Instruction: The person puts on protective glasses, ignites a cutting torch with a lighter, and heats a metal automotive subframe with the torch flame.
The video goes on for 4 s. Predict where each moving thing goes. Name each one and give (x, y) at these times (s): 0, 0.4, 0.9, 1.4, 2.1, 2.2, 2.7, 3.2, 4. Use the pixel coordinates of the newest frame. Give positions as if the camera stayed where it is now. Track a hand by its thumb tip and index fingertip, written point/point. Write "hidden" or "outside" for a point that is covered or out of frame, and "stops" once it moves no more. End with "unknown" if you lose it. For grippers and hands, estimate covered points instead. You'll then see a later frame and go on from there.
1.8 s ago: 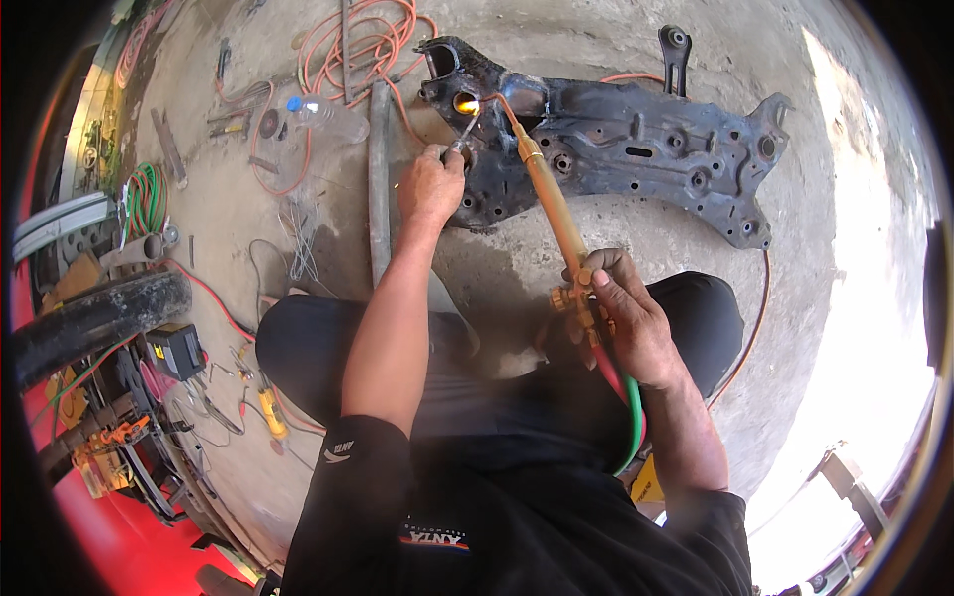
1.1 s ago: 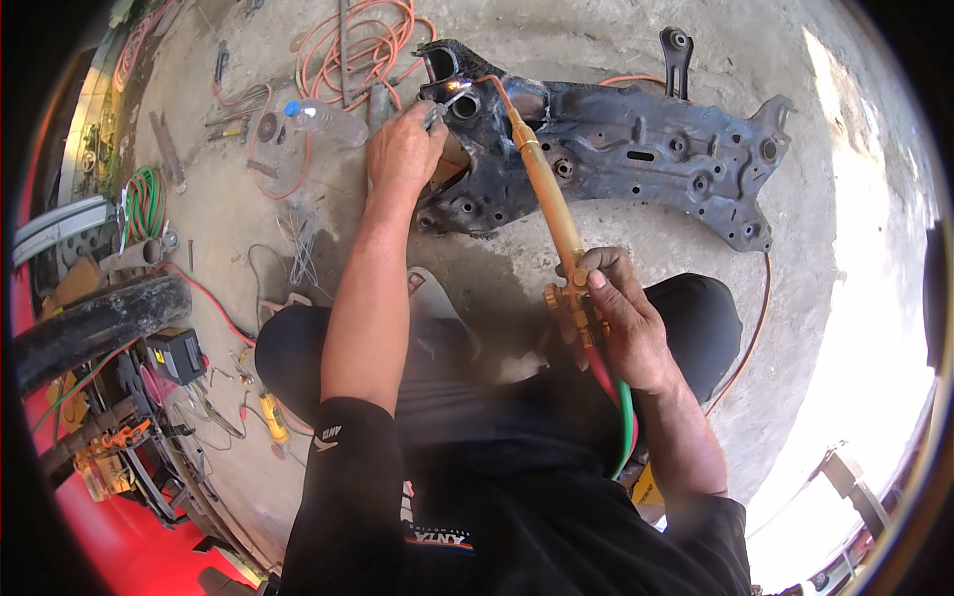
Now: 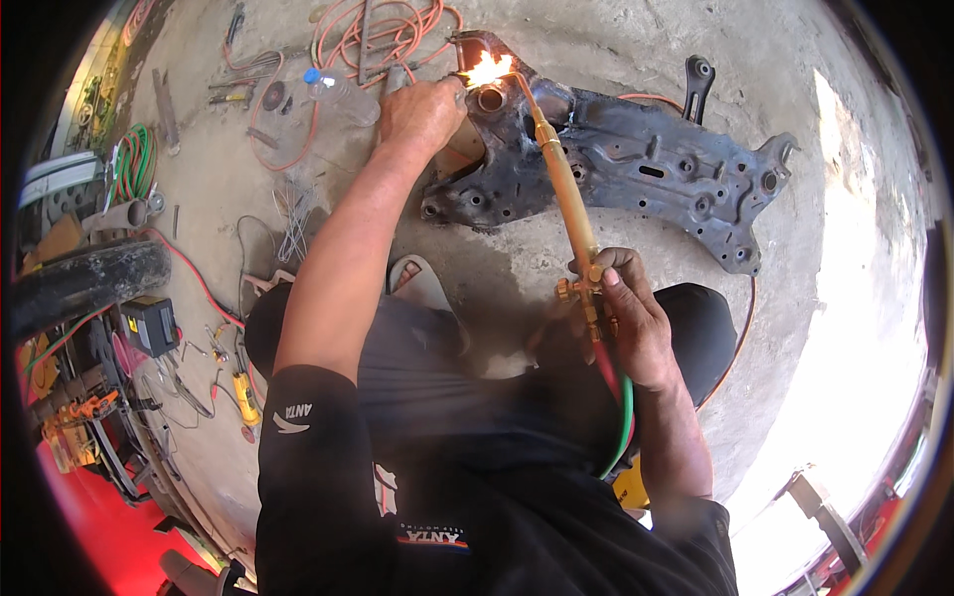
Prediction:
brass cutting torch: (569, 198) (580, 203) (574, 204) (561, 212) (570, 220) (570, 221) (585, 224) (585, 215) (599, 208)
small thin metal tool: (461, 91) (460, 97) (457, 91) (448, 122) (460, 135) (462, 134) (442, 146) (483, 142) (471, 113)
left hand: (456, 107)/(451, 88) (454, 113)/(442, 97) (450, 115)/(439, 102) (455, 129)/(443, 126) (465, 146)/(451, 143) (468, 146)/(453, 142) (457, 150)/(442, 150) (481, 157)/(467, 154) (476, 123)/(456, 118)
right hand: (612, 269)/(595, 269) (619, 273)/(602, 272) (614, 277)/(597, 276) (607, 279)/(590, 282) (616, 285)/(596, 291) (615, 285)/(597, 292) (626, 288)/(606, 294) (625, 286)/(606, 290) (628, 286)/(607, 283)

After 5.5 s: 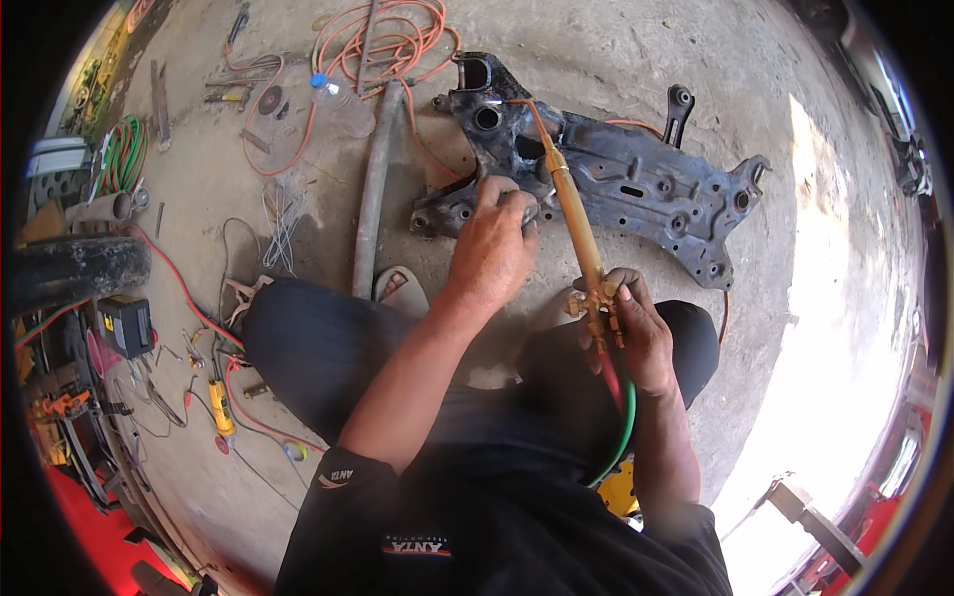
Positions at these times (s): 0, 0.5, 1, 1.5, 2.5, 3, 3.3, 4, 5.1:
brass cutting torch: (572, 210) (565, 187) (555, 178) (560, 188) (549, 183) (549, 187) (549, 191) (538, 188) (536, 191)
small thin metal tool: (528, 212) (465, 134) hidden hidden hidden hidden hidden hidden hidden
left hand: (526, 223)/(528, 196) (457, 146)/(477, 124) (561, 233)/(587, 207) (563, 245)/(574, 226) (552, 235)/(573, 216) (552, 242)/(569, 227) (550, 243)/(566, 231) (540, 248)/(557, 233) (539, 248)/(553, 235)
right hand: (627, 284)/(604, 282) (620, 281)/(601, 278) (613, 261)/(600, 261) (604, 273)/(601, 269) (588, 274)/(597, 266) (581, 281)/(590, 274) (575, 289)/(584, 278) (561, 291)/(573, 279) (557, 290)/(560, 283)

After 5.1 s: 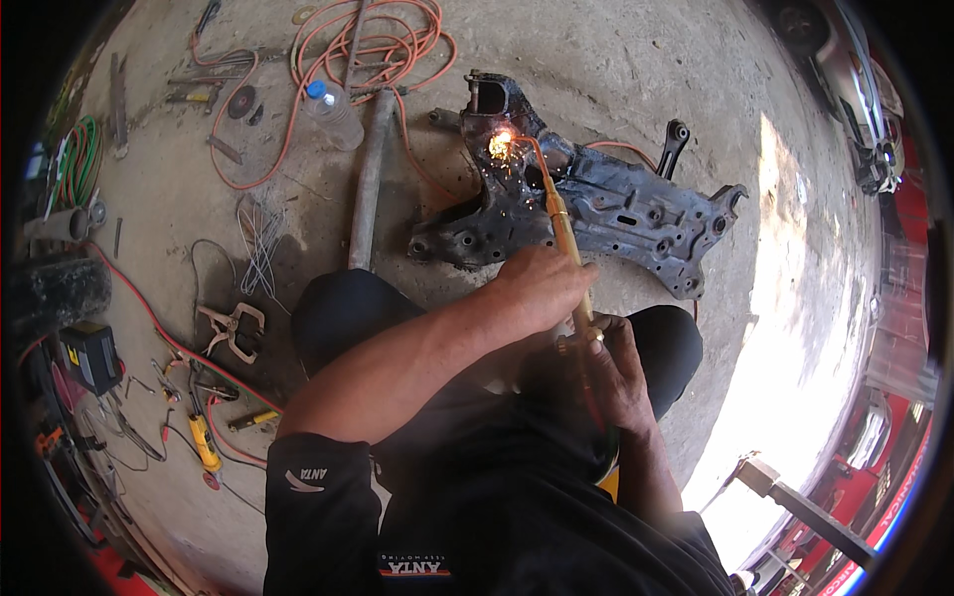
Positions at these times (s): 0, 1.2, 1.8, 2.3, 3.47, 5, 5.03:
right hand: (592, 338)/(590, 329) (572, 345)/(577, 327) (565, 348)/(574, 332) stops

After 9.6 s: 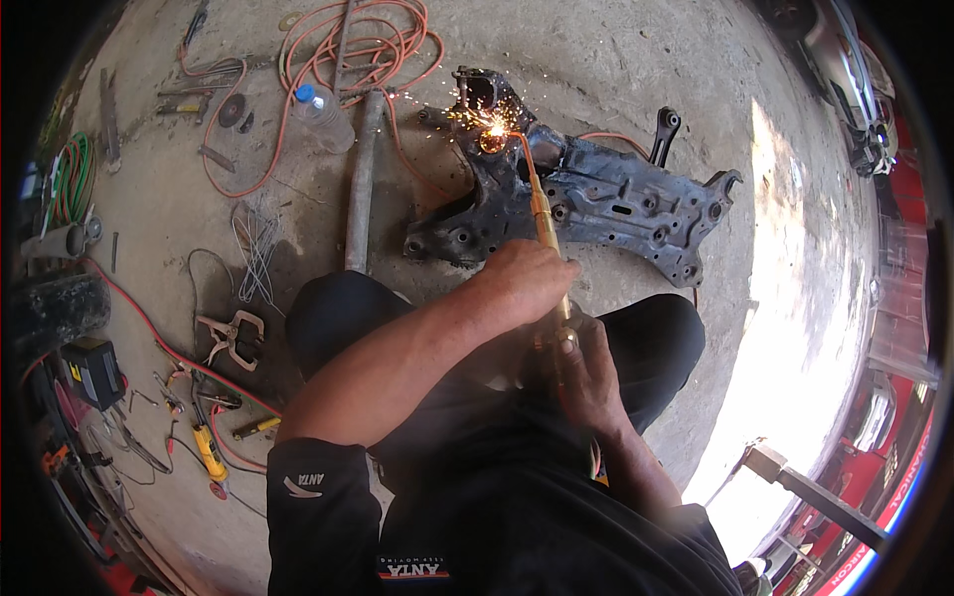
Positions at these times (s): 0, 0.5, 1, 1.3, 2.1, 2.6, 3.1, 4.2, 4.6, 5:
brass cutting torch: (547, 235) (546, 234) (545, 233) (543, 232) (529, 255) (533, 244) stops
left hand: (546, 286)/(555, 276) (546, 286)/(555, 276) (543, 285)/(553, 274) (534, 283)/(549, 272) (515, 280)/(522, 272) (520, 275)/(529, 267) stops
right hand: (562, 342)/(563, 332) (563, 340)/(561, 331) (562, 338)/(561, 325) (548, 340)/(562, 322) (528, 348)/(539, 332) stops

